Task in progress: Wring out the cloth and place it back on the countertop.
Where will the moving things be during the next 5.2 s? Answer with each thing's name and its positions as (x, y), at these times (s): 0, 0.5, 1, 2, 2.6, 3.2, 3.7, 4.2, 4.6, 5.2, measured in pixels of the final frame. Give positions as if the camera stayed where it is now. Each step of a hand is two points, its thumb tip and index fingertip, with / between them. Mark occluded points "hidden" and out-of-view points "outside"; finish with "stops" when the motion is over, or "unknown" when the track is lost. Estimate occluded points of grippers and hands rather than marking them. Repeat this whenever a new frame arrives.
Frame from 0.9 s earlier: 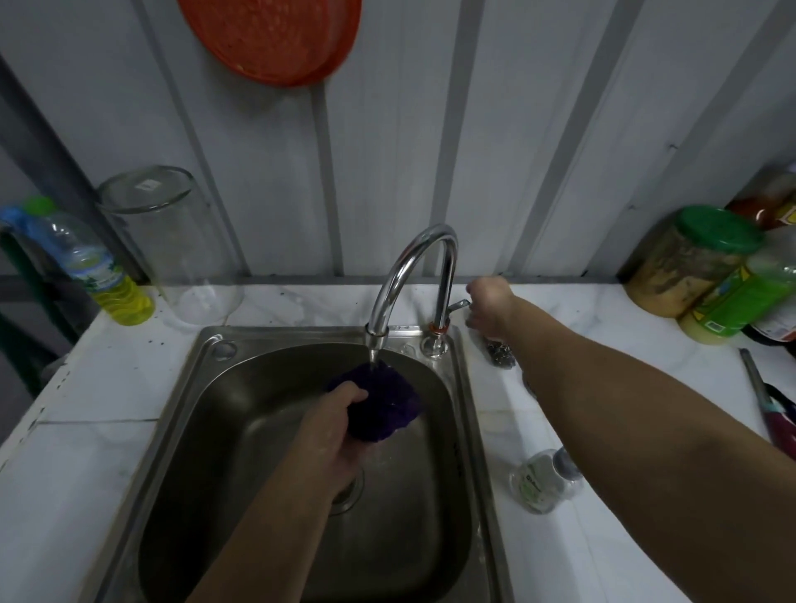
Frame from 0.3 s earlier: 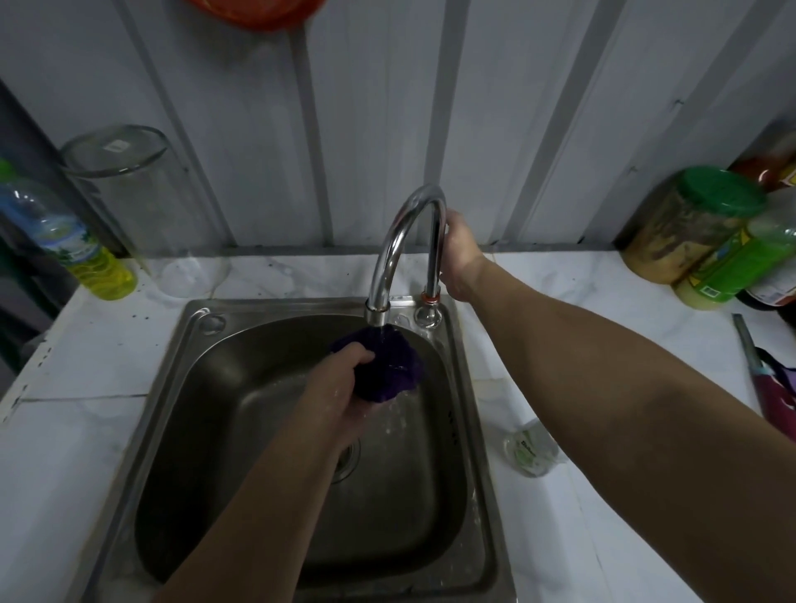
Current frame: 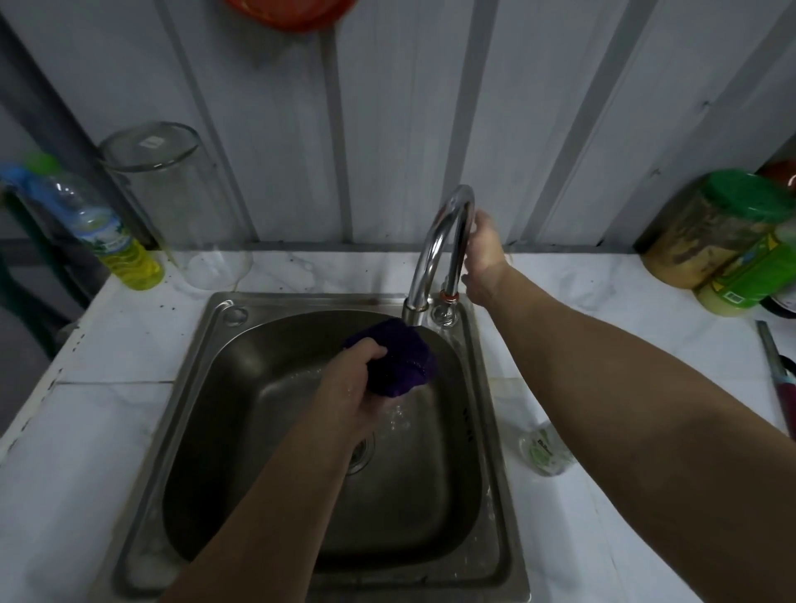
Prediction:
purple cloth: (397, 357) (389, 385) (389, 403) (390, 409) (387, 414) (389, 394) (387, 394) (387, 411) (377, 412) (374, 391)
left hand: (392, 357)/(378, 347) (386, 387)/(398, 365) (420, 412)/(422, 413) (407, 417)/(390, 398) (403, 393)/(435, 437) (413, 412)/(400, 404) (408, 411)/(387, 394) (398, 428)/(375, 407) (357, 404)/(376, 392) (346, 408)/(363, 357)
right hand: (475, 214)/(447, 238) (402, 357)/(391, 346) (389, 346)/(369, 336) (369, 360)/(369, 360) (382, 348)/(359, 347) (385, 349)/(364, 356) (390, 346)/(371, 353) (392, 363)/(376, 365) (396, 346)/(384, 372) (382, 415)/(387, 366)

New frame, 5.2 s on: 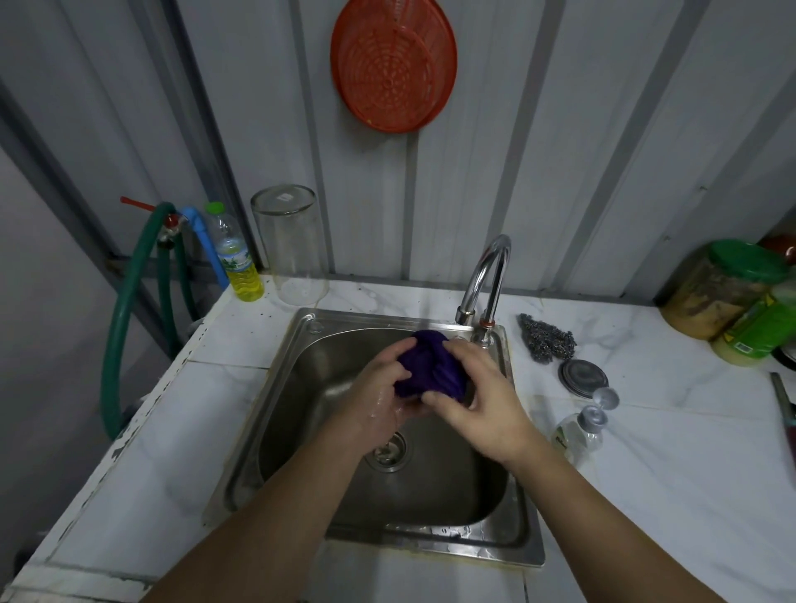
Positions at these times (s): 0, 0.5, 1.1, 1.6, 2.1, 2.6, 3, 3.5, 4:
purple cloth: (432, 368) (441, 389) (452, 415) (447, 393) (454, 400) (481, 412) (562, 484) (602, 568) (600, 570)
left hand: (410, 379)/(424, 346) (425, 410)/(412, 374) (465, 392)/(471, 386) (448, 379)/(436, 355) (452, 387)/(448, 365) (479, 401)/(474, 394) (547, 482)/(551, 470) (592, 572)/(578, 560) (591, 561)/(561, 550)
right hand: (438, 379)/(442, 351) (471, 343)/(467, 354) (471, 313)/(466, 336) (460, 366)/(469, 344) (460, 392)/(468, 373) (493, 402)/(500, 386) (583, 486)/(587, 475) (623, 564)/(634, 562) (618, 563)/(634, 570)

